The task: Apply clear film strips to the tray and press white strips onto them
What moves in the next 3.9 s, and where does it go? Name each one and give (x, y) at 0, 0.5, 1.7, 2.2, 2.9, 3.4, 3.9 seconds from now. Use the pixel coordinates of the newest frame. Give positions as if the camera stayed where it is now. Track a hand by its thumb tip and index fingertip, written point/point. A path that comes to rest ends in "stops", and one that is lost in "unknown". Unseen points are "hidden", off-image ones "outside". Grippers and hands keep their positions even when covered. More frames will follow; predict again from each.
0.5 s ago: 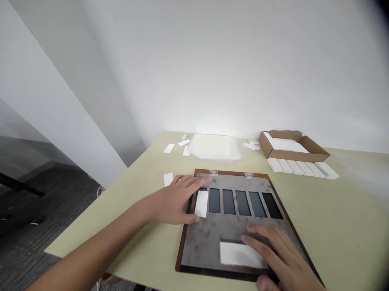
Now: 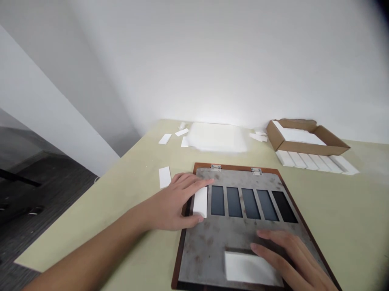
white strip: (165, 177) (165, 177) (165, 177) (165, 179) (222, 203) (284, 265) hidden
left hand: (201, 219)/(214, 182) (196, 214)/(206, 179) (188, 198)/(199, 178) (163, 190)/(170, 155) (205, 219)/(245, 170) unknown

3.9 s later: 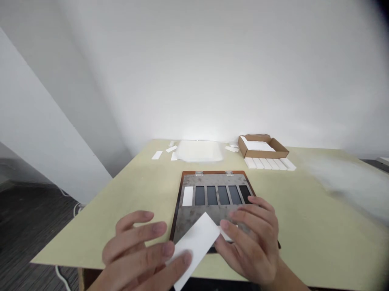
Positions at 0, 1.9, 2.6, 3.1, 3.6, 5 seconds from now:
right hand: (225, 225)/(222, 227) (221, 237)/(227, 237) (255, 147)/(257, 147) unknown

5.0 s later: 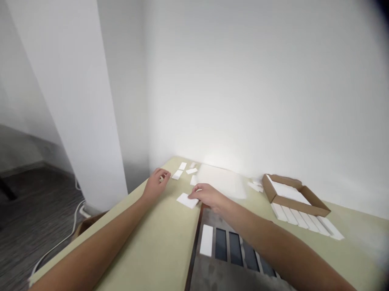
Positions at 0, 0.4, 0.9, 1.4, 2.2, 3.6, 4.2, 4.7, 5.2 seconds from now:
white strip (top of a small stack): (187, 200) (176, 218) (181, 221) (182, 216) (226, 239) (257, 247) (268, 252) (268, 249) (268, 248)
left hand: (173, 175)/(171, 170) (176, 178)/(175, 172) (181, 184)/(181, 176) unknown
right hand: (184, 194)/(187, 192) (183, 223)/(178, 198) (185, 237)/(166, 207) (182, 229)/(176, 198) (231, 260)/(214, 220) (261, 269)/(244, 222) (274, 274)/(262, 225) (269, 273)/(259, 231) (269, 267)/(260, 233)

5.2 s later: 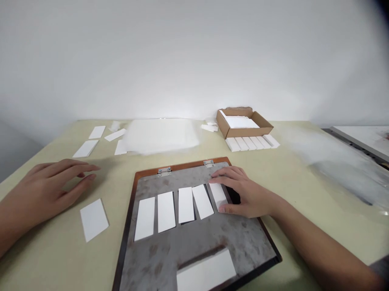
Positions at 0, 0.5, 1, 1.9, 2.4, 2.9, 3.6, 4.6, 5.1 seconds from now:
left hand: (87, 181)/(95, 171) (87, 181)/(95, 171) (91, 181)/(99, 171) (92, 181)/(100, 172) (92, 181)/(100, 174) (90, 181)/(100, 171) (91, 181)/(101, 172) (94, 182)/(105, 173) (93, 182)/(104, 173)
right hand: (220, 213)/(210, 183) (220, 213)/(210, 184) (205, 230)/(192, 188) (204, 219)/(196, 202) (206, 219)/(196, 200) (208, 212)/(200, 191) (210, 209)/(199, 192) (192, 222)/(179, 193) (194, 222)/(178, 197)

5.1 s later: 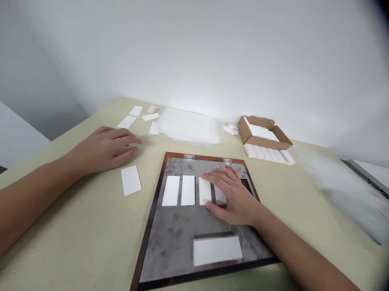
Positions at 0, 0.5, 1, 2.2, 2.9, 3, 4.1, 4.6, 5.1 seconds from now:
left hand: (133, 149)/(140, 144) (153, 170)/(163, 160) (175, 205)/(187, 184) (180, 203)/(189, 196) (180, 213)/(191, 203) (180, 213)/(191, 203) (180, 216)/(191, 202) (181, 218)/(195, 204) (202, 265)/(204, 241)
right hand: (210, 204)/(202, 179) (213, 199)/(205, 176) (217, 193)/(210, 175) (229, 177)/(225, 169) (230, 177)/(225, 171) (230, 177)/(225, 171) (229, 178)/(223, 174) (235, 178)/(229, 172) (227, 269)/(221, 242)

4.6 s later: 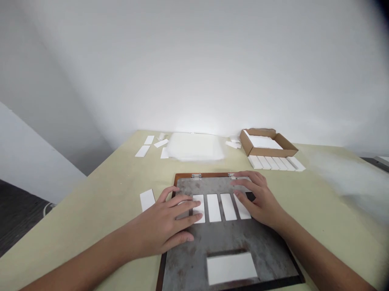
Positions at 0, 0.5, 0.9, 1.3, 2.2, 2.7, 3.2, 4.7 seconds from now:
hinged slotted metal lid: (222, 226) (225, 225) (231, 216) (218, 163) (214, 143) stops
left hand: (194, 236)/(205, 222) (220, 286)/(218, 259) (229, 267)/(226, 253) (232, 153)/(214, 157) (170, 213)/(179, 217) (169, 216)/(180, 215) (166, 288)/(184, 242) (162, 253)/(173, 235)
right hand: (240, 192)/(234, 187) (241, 287)/(234, 259) (255, 258)/(243, 244) (274, 159)/(260, 150) (215, 139)/(219, 128) (173, 260)/(179, 206) (181, 219)/(180, 200) (183, 213)/(178, 197)

